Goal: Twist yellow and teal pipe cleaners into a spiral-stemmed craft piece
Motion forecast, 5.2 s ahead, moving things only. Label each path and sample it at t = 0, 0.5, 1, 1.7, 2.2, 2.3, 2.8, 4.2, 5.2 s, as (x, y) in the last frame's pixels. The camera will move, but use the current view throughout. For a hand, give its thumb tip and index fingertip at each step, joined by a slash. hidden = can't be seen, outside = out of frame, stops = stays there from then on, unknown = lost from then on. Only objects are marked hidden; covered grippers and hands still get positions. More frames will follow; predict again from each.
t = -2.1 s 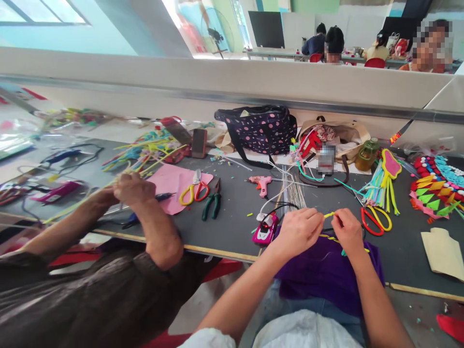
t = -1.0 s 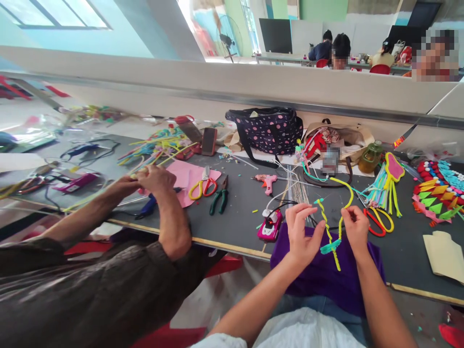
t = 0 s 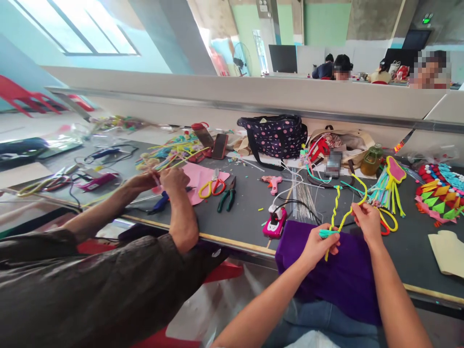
yellow and teal pipe cleaner craft piece: (339, 220) (340, 206) (337, 207) (333, 205) (333, 205) (333, 205) (332, 204) (332, 209) (334, 210)
left hand: (341, 236)/(339, 233) (340, 196)/(341, 197) (347, 197)/(345, 201) (344, 196)/(343, 198) (344, 195)/(343, 198) (343, 196)/(343, 198) (342, 195)/(341, 198) (346, 201)/(345, 203) (349, 206)/(348, 207)
right hand: (353, 204)/(352, 211) (347, 190)/(348, 199) (346, 192)/(347, 200) (345, 191)/(348, 195) (344, 191)/(346, 196) (344, 191)/(346, 197) (347, 189)/(348, 194) (350, 192)/(351, 184) (346, 193)/(348, 186)

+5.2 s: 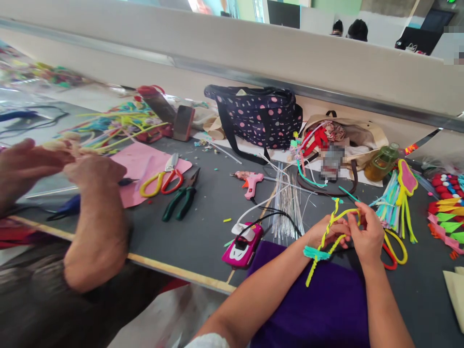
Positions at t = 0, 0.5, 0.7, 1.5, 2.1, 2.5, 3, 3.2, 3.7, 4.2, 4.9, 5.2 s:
left hand: (353, 234)/(350, 233) (355, 233)/(352, 232) (355, 231)/(352, 230) (354, 226)/(349, 228) (350, 222)/(346, 222) (349, 220)/(345, 222) stops
right hand: (352, 214)/(354, 204) (359, 213)/(356, 204) (360, 214)/(356, 208) (362, 213)/(364, 206) (352, 215)/(351, 212) (352, 215)/(350, 211) (359, 215)/(355, 210) (360, 215)/(355, 210) (353, 218)/(350, 212) (351, 219)/(346, 214) stops

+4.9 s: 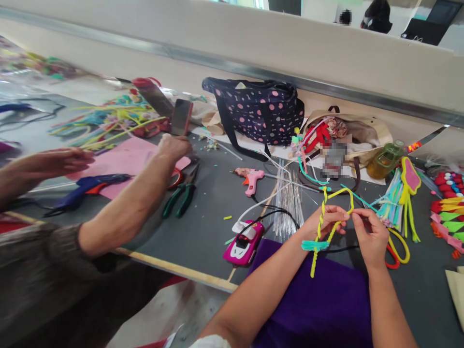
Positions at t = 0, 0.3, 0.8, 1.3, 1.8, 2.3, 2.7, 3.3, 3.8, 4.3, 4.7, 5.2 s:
right hand: (355, 217)/(353, 214) (354, 217)/(351, 215) (353, 218)/(349, 216) (351, 216)/(349, 214) (350, 216)/(350, 219) (347, 214)/(349, 205) (348, 212)/(348, 216) (362, 207)/(362, 215) (358, 209)/(358, 214) (359, 208)/(359, 214) (366, 208)/(364, 209) (383, 209)/(379, 212)

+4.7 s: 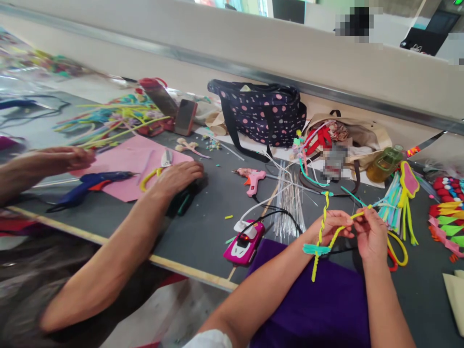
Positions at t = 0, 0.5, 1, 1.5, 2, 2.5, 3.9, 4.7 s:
right hand: (365, 209)/(363, 211) (382, 211)/(378, 214) (362, 213)/(361, 210) (364, 214)/(362, 206) (364, 212)/(361, 207) (354, 221)/(359, 201) (341, 230)/(335, 226) (351, 235)/(351, 235)

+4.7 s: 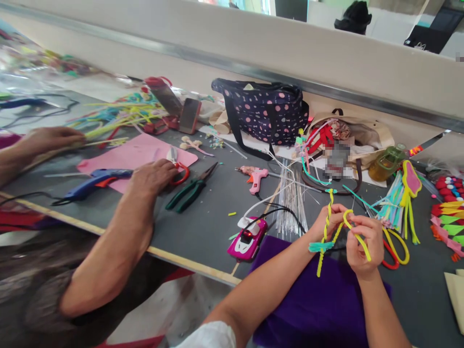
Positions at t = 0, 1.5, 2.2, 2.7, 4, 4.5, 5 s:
left hand: (356, 215)/(350, 216) (356, 220)/(352, 221) (358, 222)/(356, 223) (358, 220)/(360, 222) (356, 220)/(354, 220) stops
right hand: (353, 232)/(353, 232) (356, 217)/(353, 218) (365, 210)/(363, 213) (366, 210)/(362, 213) (358, 212)/(358, 215) (371, 210)/(369, 210) (385, 210)/(380, 210)

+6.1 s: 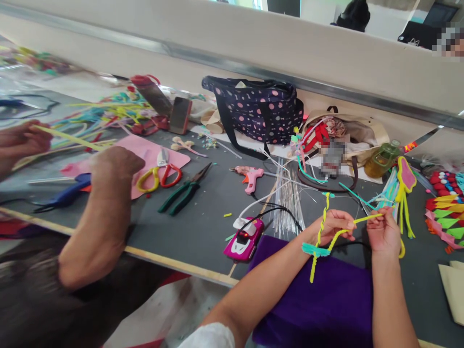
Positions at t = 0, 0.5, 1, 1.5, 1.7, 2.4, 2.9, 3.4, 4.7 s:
left hand: (354, 226)/(352, 226) (352, 223)/(350, 223) (353, 222)/(350, 224) (355, 226)/(352, 226) (356, 228)/(353, 229) (356, 223)/(353, 224) (355, 222)/(352, 222) (350, 216)/(346, 218) (348, 214)/(345, 214)
right hand: (388, 206)/(386, 209) (368, 207)/(362, 214) (386, 204)/(379, 201) (379, 205)/(380, 204) (368, 206)/(369, 203) (355, 216)/(352, 204) (357, 216)/(355, 213) (341, 225)/(335, 221) (343, 215)/(343, 208)

